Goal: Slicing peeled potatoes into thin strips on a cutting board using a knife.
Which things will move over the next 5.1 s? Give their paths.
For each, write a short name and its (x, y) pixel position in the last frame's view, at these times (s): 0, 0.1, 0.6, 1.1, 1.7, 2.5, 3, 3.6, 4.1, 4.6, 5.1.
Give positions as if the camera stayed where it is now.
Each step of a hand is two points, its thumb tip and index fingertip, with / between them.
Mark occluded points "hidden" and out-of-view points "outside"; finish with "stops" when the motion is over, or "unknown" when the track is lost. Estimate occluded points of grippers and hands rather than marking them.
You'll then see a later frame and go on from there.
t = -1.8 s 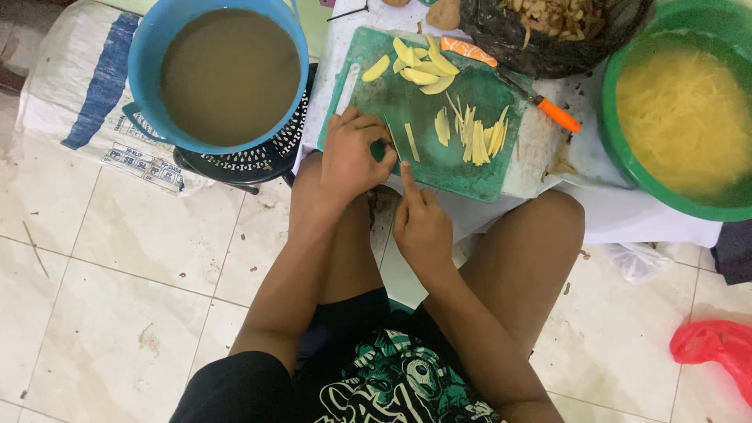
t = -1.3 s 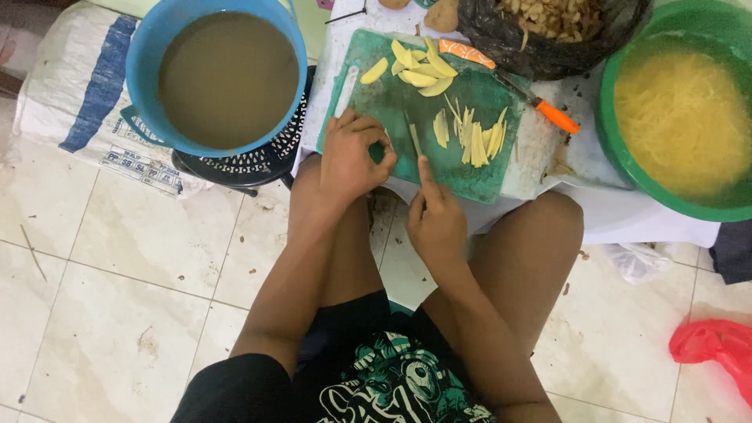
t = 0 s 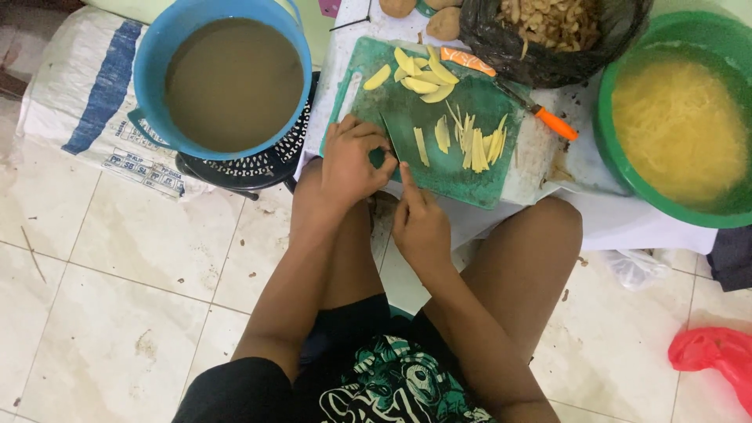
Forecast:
black-handled kitchen knife: (399, 161) (407, 162) (400, 163) (396, 166) (396, 164) (416, 168) (435, 161) (431, 161) (430, 161) (429, 161) (413, 167)
thin potato strips: (421, 147) (421, 147) (421, 147) (421, 147) (421, 147) (421, 147) (437, 141) stops
peeled potato slice: (377, 78) (377, 78) (377, 78) (377, 78) (377, 78) (377, 78) (377, 78) (380, 73) (376, 69) (382, 107) (391, 146)
left hand: (387, 152)/(388, 153) (387, 152)/(388, 152) (377, 141)/(378, 145) (375, 143)/(377, 144) (378, 143)/(376, 141) (356, 132)/(361, 128) (376, 96)/(367, 81) (363, 88)/(357, 74) (363, 91)/(357, 70) (359, 104)/(371, 101) (384, 134)/(388, 112)
right hand: (407, 200)/(404, 163) (416, 201)/(414, 164) (409, 203)/(407, 167) (405, 205)/(402, 168) (406, 202)/(402, 168) (423, 203)/(423, 167) (443, 196)/(442, 160) (436, 197)/(440, 163) (436, 198)/(440, 163) (436, 197)/(437, 163) (424, 200)/(421, 165)

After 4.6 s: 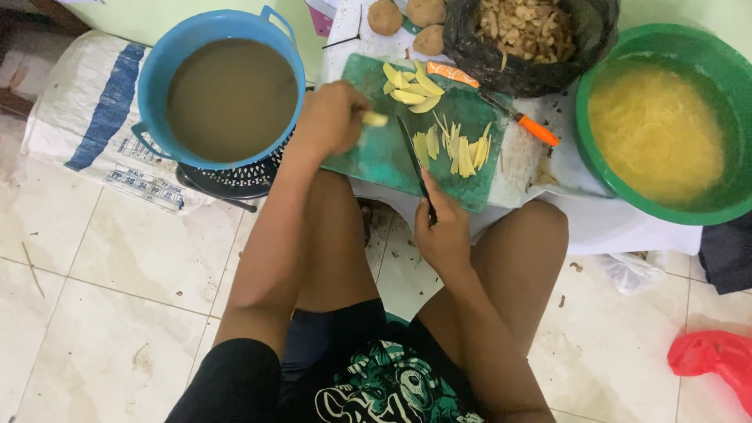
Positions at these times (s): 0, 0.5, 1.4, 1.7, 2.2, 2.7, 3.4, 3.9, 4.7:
black-handled kitchen knife: (418, 169) (403, 176) (392, 172) (393, 172) (389, 164) (397, 169) (390, 169) (400, 166) (389, 164)
peeled potato slice: (372, 119) (381, 155) stops
left hand: (351, 116)/(363, 115) (376, 145)/(379, 124) (376, 150)/(379, 157) stops
right hand: (425, 204)/(425, 171) (414, 207)/(411, 173) (402, 208)/(397, 174) (401, 209)/(397, 174) (398, 201)/(394, 164) (406, 206)/(403, 170) (398, 206)/(394, 169) (405, 201)/(405, 164) (395, 198)/(393, 162)

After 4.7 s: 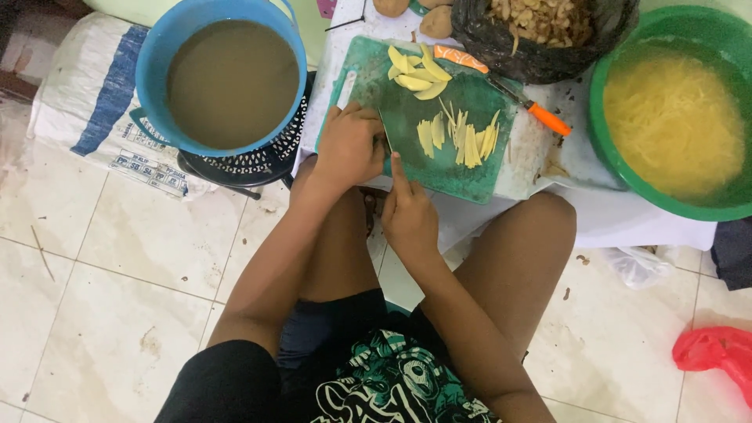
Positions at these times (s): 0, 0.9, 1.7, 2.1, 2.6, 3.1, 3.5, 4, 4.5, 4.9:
black-handled kitchen knife: (392, 153) (391, 156) (391, 157) (388, 157) (412, 156) (418, 158) (434, 157) (440, 159) (442, 151) (449, 143)
thin potato strips: (425, 139) (425, 139) (425, 139) (425, 139) (425, 139) (425, 139) (433, 135) (441, 132) (426, 140) (426, 140)
peeled potato slice: (385, 145) (384, 144) (383, 142) (381, 143) (408, 144) (413, 142) hidden hidden hidden hidden
left hand: (377, 141)/(380, 143) (377, 143)/(379, 142) (374, 145)/(375, 144) (371, 143)/(376, 144) (377, 149)/(378, 146) (397, 149)/(395, 133) (430, 160)/(424, 139) (442, 153)/(439, 137) (390, 86)/(397, 75) (386, 73)/(409, 62)
right hand: (398, 188)/(397, 151) (396, 193)/(396, 157) (397, 193)/(397, 158) (394, 193)/(392, 156) (419, 190)/(418, 152) (429, 193)/(423, 157) (441, 190)/(427, 164) (444, 191)/(433, 169) (450, 186)/(442, 155) (450, 185)/(453, 152)

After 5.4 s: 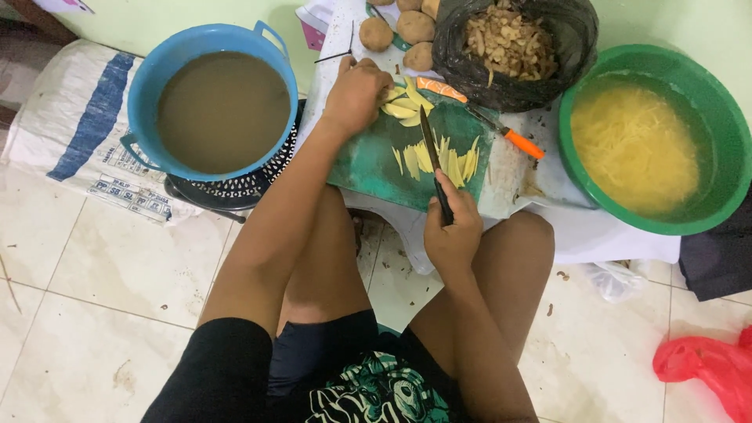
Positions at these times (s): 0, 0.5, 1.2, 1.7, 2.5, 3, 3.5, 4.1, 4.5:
black-handled kitchen knife: (436, 166) (427, 179) (387, 190) (381, 191) (381, 188) (378, 180) (380, 185) (375, 178) (381, 187)
peeled potato slice: (394, 93) (364, 139) (366, 166) stops
left hand: (376, 93)/(383, 92) (363, 140)/(366, 145) (360, 173)/(362, 172) (367, 176)/(368, 173) stops
right hand: (437, 204)/(439, 172) (429, 202)/(428, 173) (399, 219)/(396, 185) (395, 224)/(383, 193) (395, 222)/(384, 190) (391, 213)/(383, 182) (394, 217)/(384, 187) (388, 211)/(378, 179) (393, 219)/(385, 188)

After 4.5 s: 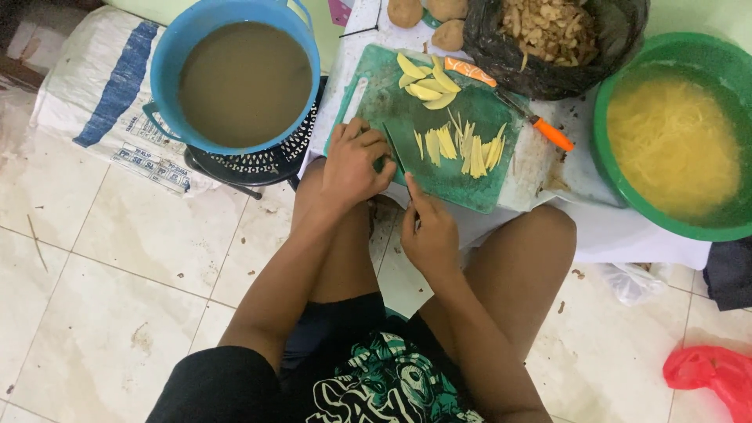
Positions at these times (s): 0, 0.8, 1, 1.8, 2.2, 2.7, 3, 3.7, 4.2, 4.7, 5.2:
black-handled kitchen knife: (404, 172) (411, 172) (398, 179) (443, 168) (454, 166) (452, 162) (422, 178) (418, 172) (408, 175) stops
peeled potato slice: (409, 66) (409, 66) (409, 66) (409, 66) (409, 66) (414, 65) (398, 62) (391, 149) (396, 151) stops
left hand: (388, 155)/(388, 156) (387, 154)/(387, 158) (367, 139)/(372, 145) (445, 172)/(447, 148) (416, 112)/(425, 103) (397, 65)/(398, 66) (383, 69)/(386, 63) (390, 157)/(385, 146) (392, 160)/(393, 158) stops
right hand: (414, 205)/(408, 173) (421, 202)/(417, 168) (412, 208)/(402, 174) (459, 201)/(439, 179) (467, 196)/(454, 168) (455, 197)/(455, 169) (427, 209)/(426, 175) (427, 203)/(424, 172) (413, 207)/(410, 174) stops

